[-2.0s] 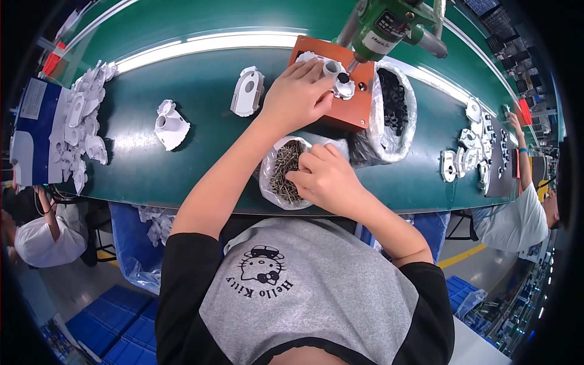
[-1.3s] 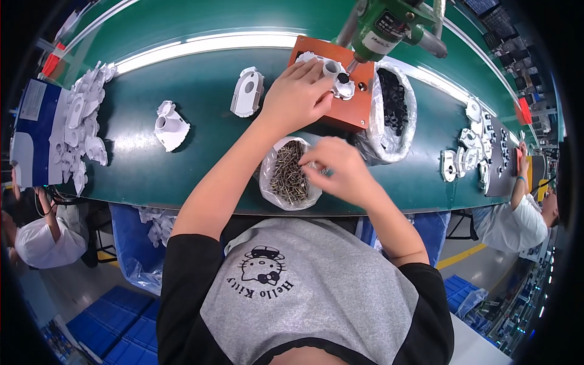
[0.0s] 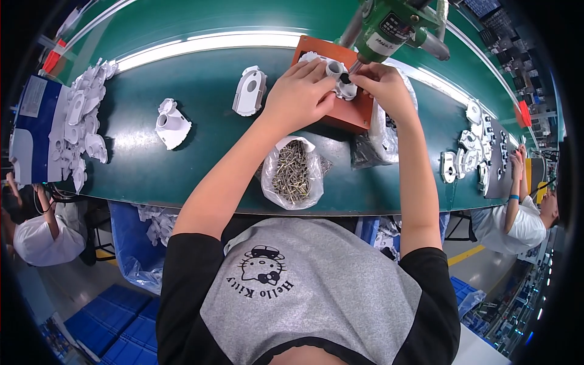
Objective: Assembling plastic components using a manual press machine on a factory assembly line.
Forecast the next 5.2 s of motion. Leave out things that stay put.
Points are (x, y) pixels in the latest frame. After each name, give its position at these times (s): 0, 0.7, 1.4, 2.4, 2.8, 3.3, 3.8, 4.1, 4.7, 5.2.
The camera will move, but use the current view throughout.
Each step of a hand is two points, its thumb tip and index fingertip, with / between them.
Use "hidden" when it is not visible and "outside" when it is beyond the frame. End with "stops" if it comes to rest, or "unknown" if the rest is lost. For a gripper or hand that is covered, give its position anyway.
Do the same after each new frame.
white plastic assembly with black cap: (334, 77) (334, 76) (333, 76) (332, 70) (339, 73) (319, 74) (324, 75) (325, 76) (313, 51) (333, 62)
metal press lever with red knob: (443, 16) (443, 16) (443, 16) (438, 1) (444, 25) (450, 86) (445, 24) stops
left hand: (328, 92)/(330, 80) (329, 93)/(331, 79) (328, 93)/(329, 81) (325, 86)/(322, 79) (334, 92)/(334, 84) (315, 91)/(311, 84) (318, 89)/(316, 68) (321, 88)/(317, 57) (278, 25)/(277, 14) (327, 47)/(305, 46)

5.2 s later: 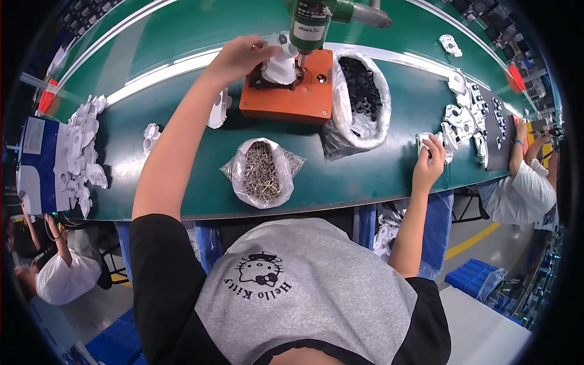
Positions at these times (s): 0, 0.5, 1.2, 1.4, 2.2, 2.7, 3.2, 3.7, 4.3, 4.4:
white plastic assembly with black cap: (279, 60) (247, 11) stops
white plastic housing with tube: (218, 109) (218, 109) (209, 129) (210, 131) (198, 133) (197, 141) (205, 142) (206, 144) (276, 154) (280, 161)
white plastic plate with pegs: (423, 142) (425, 143) (419, 136) (416, 138) (409, 135) (407, 132) (413, 130) (412, 128) (266, 148) (264, 157)
left hand: (280, 48)/(263, 52) (202, 28)/(191, 29) (208, 102)/(213, 95) (200, 120)/(215, 106) (170, 128)/(198, 124) (172, 144)/(194, 133) (175, 143)/(198, 131) (177, 145)/(197, 133) (295, 181)/(272, 148) (299, 182)/(276, 153)
right hand: (424, 147)/(424, 140) (426, 146)/(425, 141) (420, 146)/(425, 141) (413, 144)/(420, 139) (410, 140)/(420, 133) (406, 134)/(422, 124) (433, 129)/(430, 124) (437, 127)/(428, 120) (318, 173)/(318, 141) (301, 180)/(300, 153)

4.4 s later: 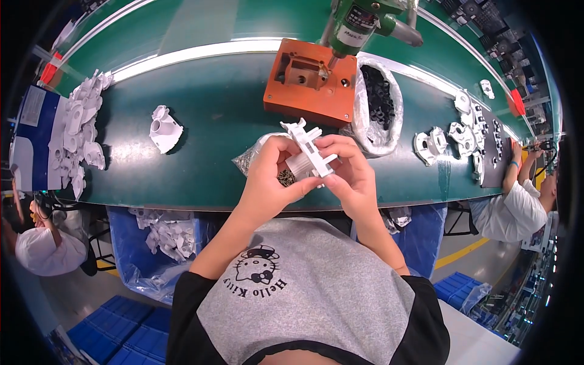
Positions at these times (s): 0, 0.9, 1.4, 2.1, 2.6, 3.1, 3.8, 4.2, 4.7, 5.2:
white plastic housing with tube: (304, 157) (313, 159) (312, 159) (313, 159) (331, 157) (339, 172) (316, 68) (311, 71) stops
left hand: (318, 180)/(296, 149) (318, 177)/(305, 156) (317, 175)/(307, 155) (318, 174)/(311, 153) (322, 191)/(323, 159) (312, 180)/(325, 173) (301, 79)/(303, 74) (289, 85)/(300, 79) unknown
right hand: (322, 178)/(323, 152) (334, 167)/(333, 150) (330, 170)/(329, 154) (330, 169)/(326, 148) (344, 157)/(339, 145) (346, 157)/(330, 162) (383, 122)/(387, 115) (383, 121)/(386, 113) (387, 126)/(390, 120) (389, 122)/(399, 116)

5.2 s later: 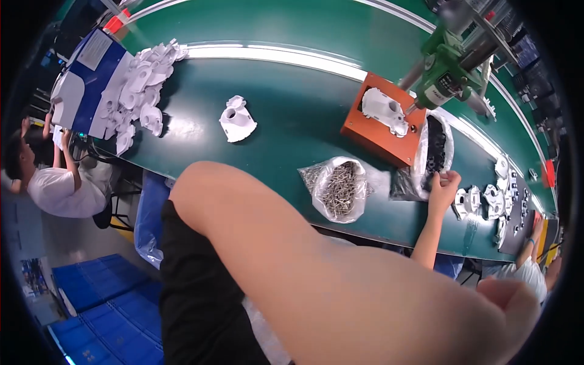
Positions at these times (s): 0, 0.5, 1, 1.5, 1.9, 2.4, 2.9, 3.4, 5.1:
left hand: (528, 256)/(490, 223) outside outside (323, 193)/(366, 184) (369, 129)/(376, 115) (365, 124)/(375, 115) stops
right hand: (436, 172)/(445, 169) (428, 173)/(432, 172) (449, 150)/(450, 143) (404, 116)/(405, 113) (395, 118)/(397, 116) (393, 144)/(399, 130) (334, 199)/(336, 194) (338, 196)/(340, 190) (364, 187)/(364, 181)

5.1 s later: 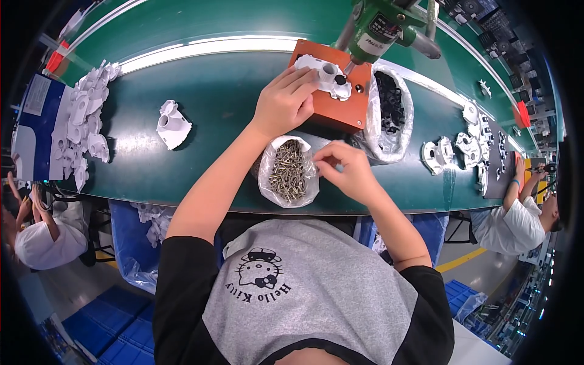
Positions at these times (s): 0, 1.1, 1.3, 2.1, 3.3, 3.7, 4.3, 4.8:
white plastic housing with tube: (325, 77) (325, 76) (325, 76) hidden (318, 75) (333, 75) (338, 80) outside
metal press lever with red knob: (433, 18) (433, 18) (433, 18) (433, 18) (430, 140) (501, 27) (437, 2) (437, 2)
small metal pin: (314, 162) (346, 76) (345, 76) (345, 79) hidden hidden hidden hidden
right hand: (319, 164)/(317, 158) (348, 76)/(351, 72) (349, 75)/(350, 72) (350, 82)/(349, 77) (362, 238)/(382, 208) unknown

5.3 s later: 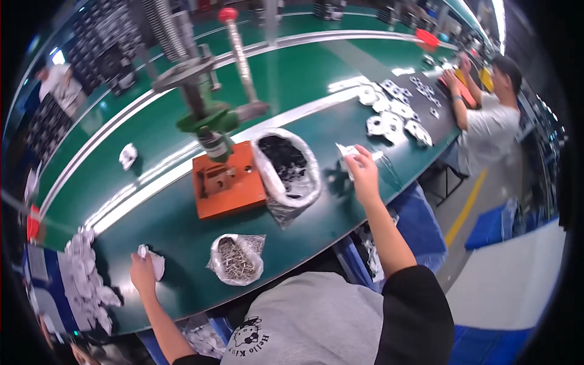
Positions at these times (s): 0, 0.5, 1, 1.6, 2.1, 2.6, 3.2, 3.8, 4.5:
white plastic housing with tube: (152, 263) (197, 226) (239, 224) (223, 193) (224, 175) stops
white plastic plate with pegs: (348, 157) (330, 152) (247, 221) hidden hidden hidden hidden hidden hidden
white plastic plate with pegs: (351, 153) (338, 158) (324, 163) stops
left hand: (147, 252)/(138, 256) (194, 234)/(185, 218) (245, 234)/(230, 213) (221, 216)/(217, 202) (216, 190)/(214, 183) (226, 187)/(223, 185) stops
right hand: (347, 159)/(347, 158) (341, 148)/(334, 142) (257, 237)/(251, 222) (269, 201)/(269, 195) (282, 178)/(286, 168) (297, 172)/(300, 169) (241, 166)/(242, 162) (240, 179)/(237, 170) (245, 262)/(240, 258)

